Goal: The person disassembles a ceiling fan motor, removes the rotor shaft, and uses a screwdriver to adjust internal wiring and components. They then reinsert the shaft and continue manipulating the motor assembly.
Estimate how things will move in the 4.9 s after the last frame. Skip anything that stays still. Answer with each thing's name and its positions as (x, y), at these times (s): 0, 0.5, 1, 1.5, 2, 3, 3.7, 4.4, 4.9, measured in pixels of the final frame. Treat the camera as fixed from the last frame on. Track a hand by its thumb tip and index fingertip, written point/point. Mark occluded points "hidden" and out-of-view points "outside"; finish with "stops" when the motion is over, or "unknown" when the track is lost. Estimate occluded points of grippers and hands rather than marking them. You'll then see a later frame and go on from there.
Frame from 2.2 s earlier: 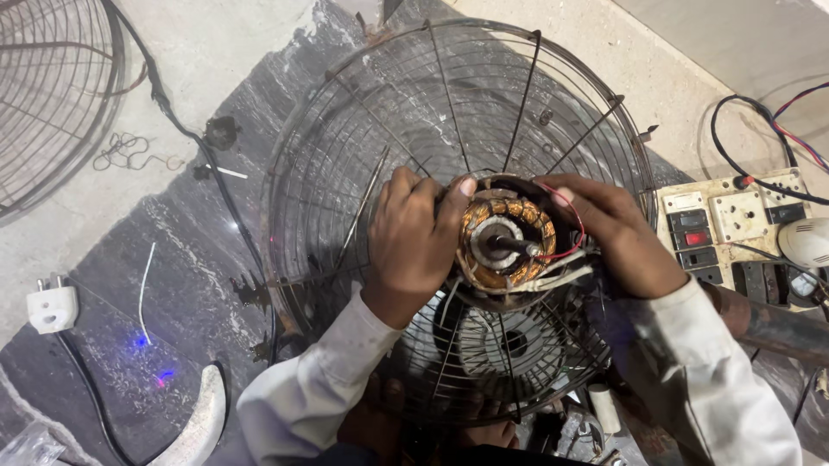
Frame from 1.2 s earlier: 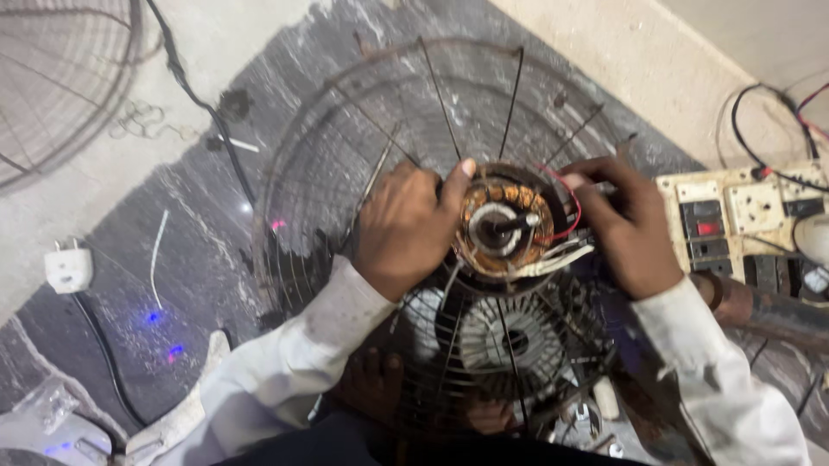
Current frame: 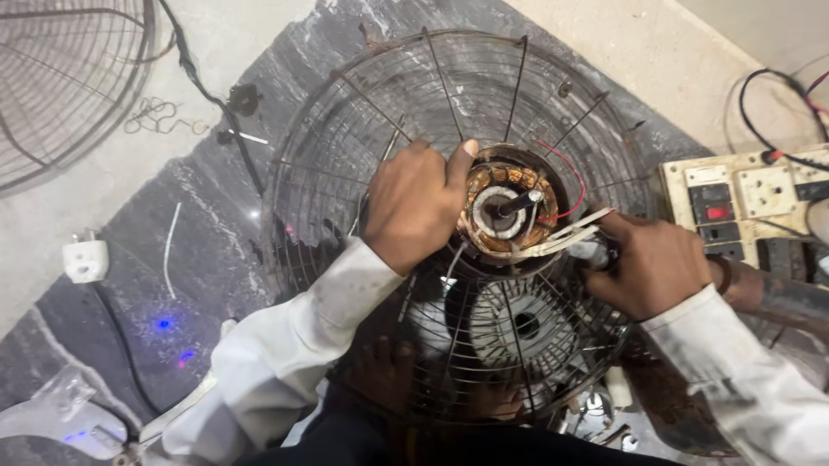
fan motor with wire guard and pole: (503, 210) (498, 205) (504, 207) (497, 207) (499, 208) (503, 216) (513, 201) (516, 191) (525, 197)
left hand: (479, 133)/(442, 181) (467, 138)/(432, 185) (469, 138)/(435, 184) (468, 141)/(438, 184) (468, 145)/(439, 186) (487, 206)/(452, 212) (499, 200)/(448, 186) (497, 189)/(463, 130) (505, 182)/(507, 111)
right hand: (596, 270)/(597, 213) (587, 264)/(603, 229) (533, 205)/(516, 170) (512, 208)/(517, 183) (530, 196)/(529, 188) (521, 212)/(519, 199) (585, 219)/(575, 214) (618, 203)/(607, 233) (640, 204)/(632, 245)

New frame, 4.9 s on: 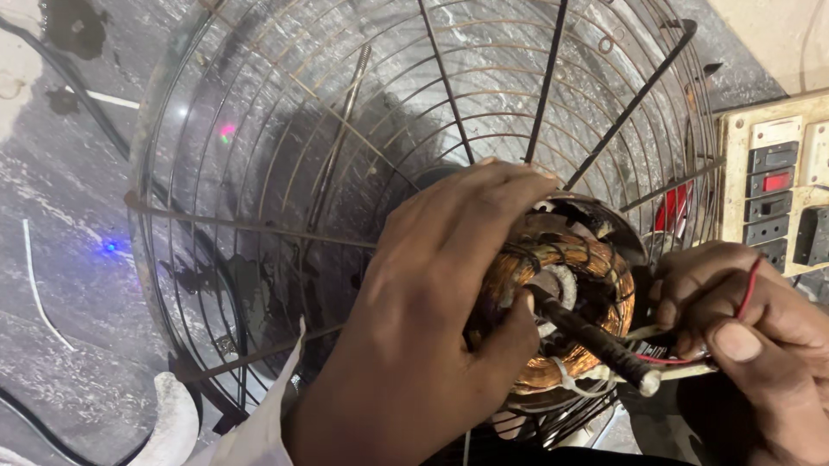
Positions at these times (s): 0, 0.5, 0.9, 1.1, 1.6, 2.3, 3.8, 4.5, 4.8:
fan motor with wire guard and pole: (551, 295) (544, 287) (546, 289) (552, 290) (552, 294) (531, 317) (525, 347) (524, 373) (548, 391)
left hand: (529, 305)/(550, 178) (519, 280)/(522, 161) (512, 286)/(518, 172) (507, 291)/(519, 172) (516, 293)/(525, 173) (519, 283)/(530, 190) (491, 286)/(548, 210) (497, 341)/(627, 348) (530, 366)/(616, 349)
right hand: (731, 324)/(694, 361) (753, 319)/(720, 367) (772, 304)/(731, 342) (780, 296)/(734, 340) (718, 328)/(697, 311) (615, 362)/(586, 313) (598, 342)/(591, 306) (661, 451)/(705, 427) outside

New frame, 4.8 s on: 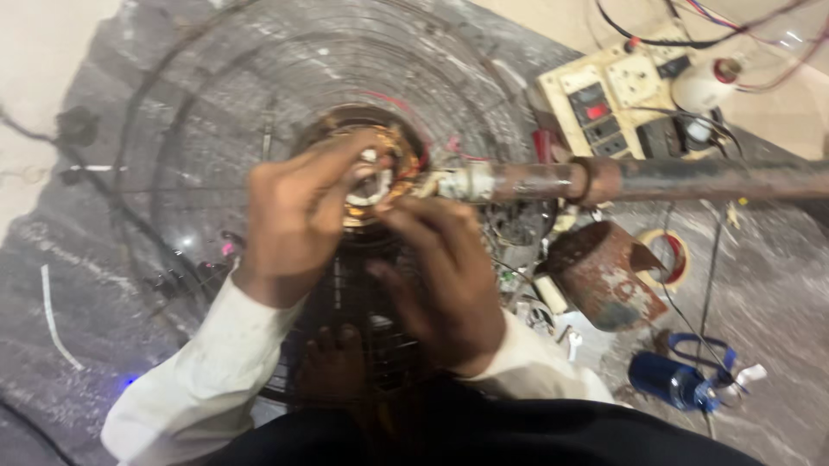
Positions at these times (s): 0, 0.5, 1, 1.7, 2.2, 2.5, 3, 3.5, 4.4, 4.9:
fan motor with wire guard and pole: (365, 176) (384, 182) (405, 188) (366, 201) (337, 194) (300, 211) (337, 194) (327, 186) (347, 180) (341, 169)
left hand: (353, 167)/(375, 128) (370, 167)/(395, 144) (377, 171)/(397, 150) (347, 184)/(366, 154) (352, 175)/(325, 148) (156, 197)/(135, 152) outside (22, 383)/outside (127, 319)/(149, 290) (219, 218)/(159, 160)
right hand: (377, 264)/(386, 211) (402, 267)/(436, 214) (512, 373)/(536, 345) (507, 378)/(521, 367) (398, 195)/(388, 166) (344, 190)/(294, 164) (364, 163)/(368, 136) (359, 155)/(345, 136) (369, 173)/(355, 150) (395, 139)/(383, 114)

